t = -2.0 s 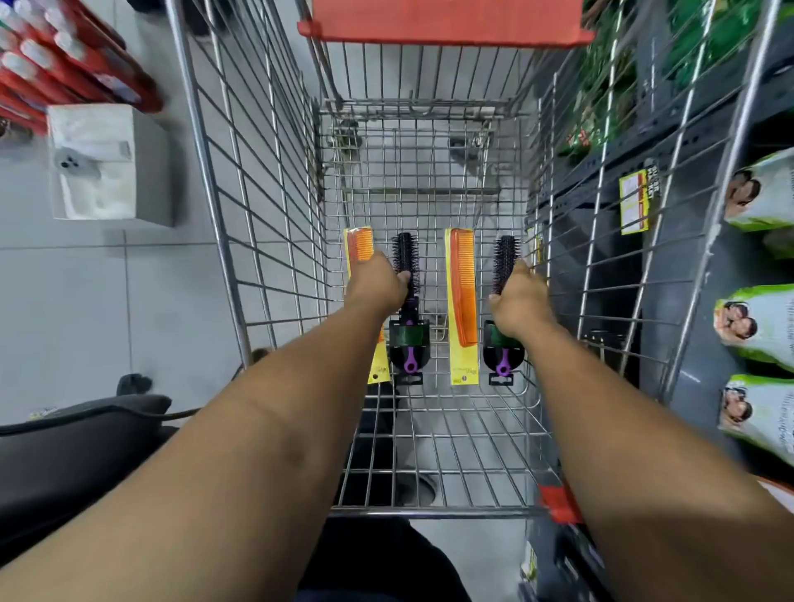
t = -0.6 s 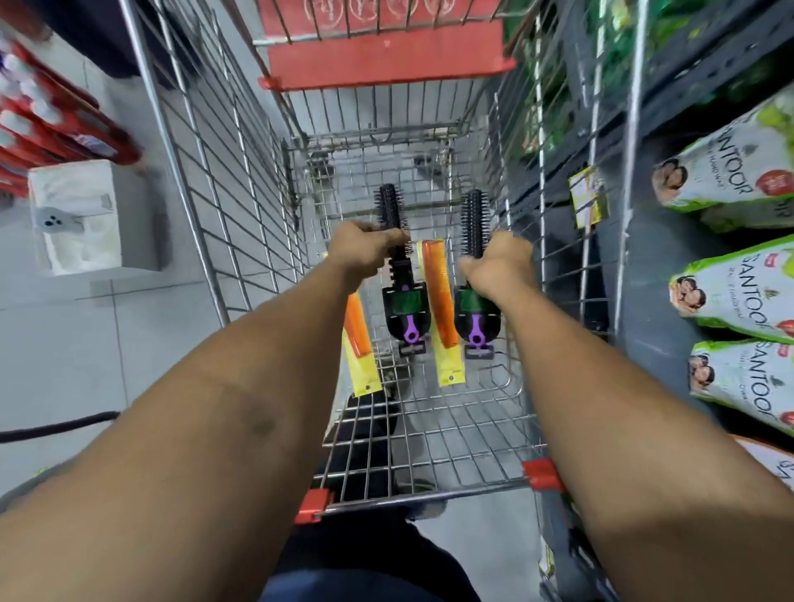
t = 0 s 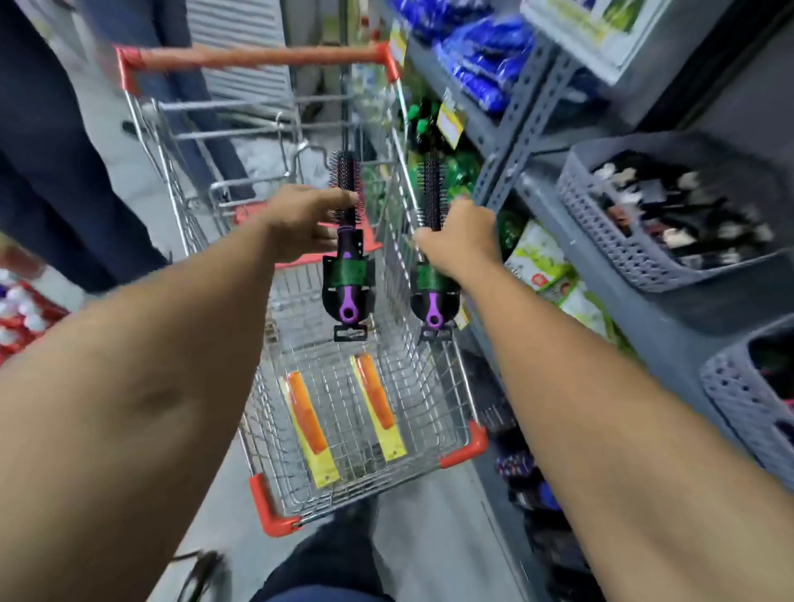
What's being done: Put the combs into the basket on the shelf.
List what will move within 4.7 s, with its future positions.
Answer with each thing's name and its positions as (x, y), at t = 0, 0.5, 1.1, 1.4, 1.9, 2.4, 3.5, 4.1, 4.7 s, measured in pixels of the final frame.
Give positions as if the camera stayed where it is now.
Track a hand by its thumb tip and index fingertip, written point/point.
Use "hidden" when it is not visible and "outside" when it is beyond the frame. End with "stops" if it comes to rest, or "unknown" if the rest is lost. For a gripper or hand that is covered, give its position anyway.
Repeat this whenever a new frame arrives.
black and purple round hairbrush: (349, 246) (563, 48) outside outside outside outside outside outside outside
black and purple round hairbrush: (433, 249) (777, 113) outside outside outside outside outside outside outside
left hand: (357, 203)/(353, 209) outside outside outside outside outside outside outside outside
right hand: (422, 226)/(446, 228) (755, 39)/(788, 78) outside outside outside outside outside outside outside

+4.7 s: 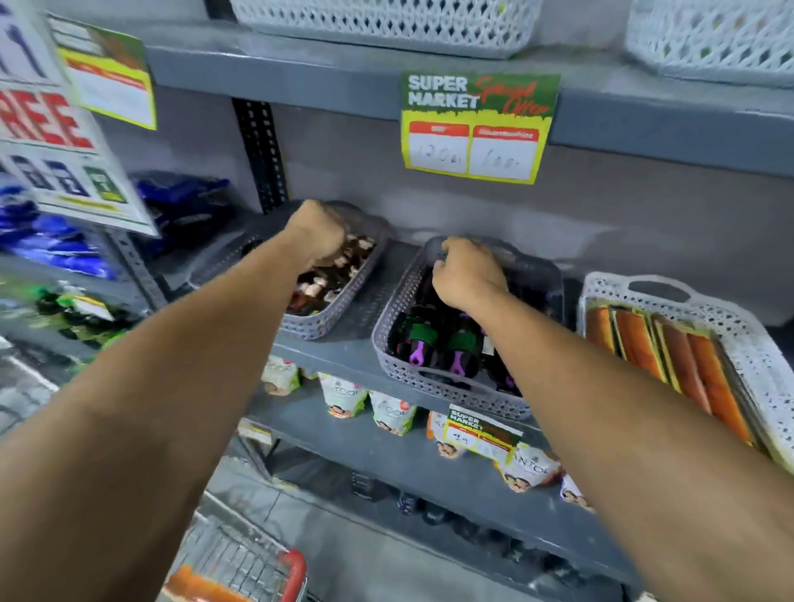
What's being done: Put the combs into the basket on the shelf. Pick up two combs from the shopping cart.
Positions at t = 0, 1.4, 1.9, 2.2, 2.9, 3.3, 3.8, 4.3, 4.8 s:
orange comb on yellow card: hidden outside outside outside outside outside (88, 563) (187, 377) (481, 334)
orange comb on yellow card: (205, 588) (205, 588) (205, 588) outside (210, 599) (182, 588) (143, 520) (299, 358) (587, 347)
left hand: (343, 232)/(349, 237) outside outside outside outside outside (54, 569)/(55, 574) (161, 361)/(159, 372) (473, 319)/(485, 322)
right hand: (444, 264)/(441, 251) (124, 546)/(125, 530) outside/(205, 593) outside/(220, 588) (224, 585)/(222, 595) (185, 574)/(195, 562) (142, 504)/(163, 511) (287, 336)/(290, 361) (587, 319)/(577, 315)

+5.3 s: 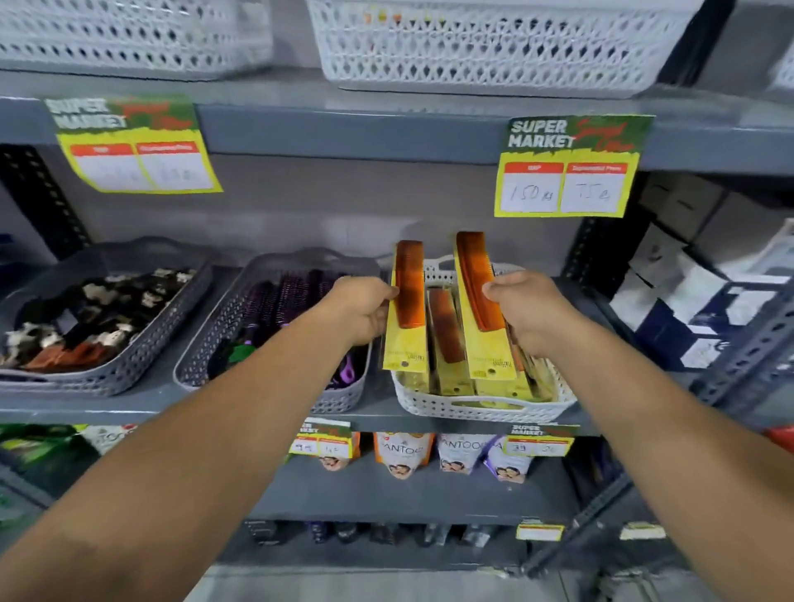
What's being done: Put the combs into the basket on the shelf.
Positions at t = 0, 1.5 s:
orange comb on yellow card: (407, 307) (428, 343)
orange comb on yellow card: (483, 305) (495, 343)
left hand: (393, 298)/(397, 292) (434, 326)/(445, 325)
right hand: (483, 281)/(489, 278) (502, 333)/(502, 334)

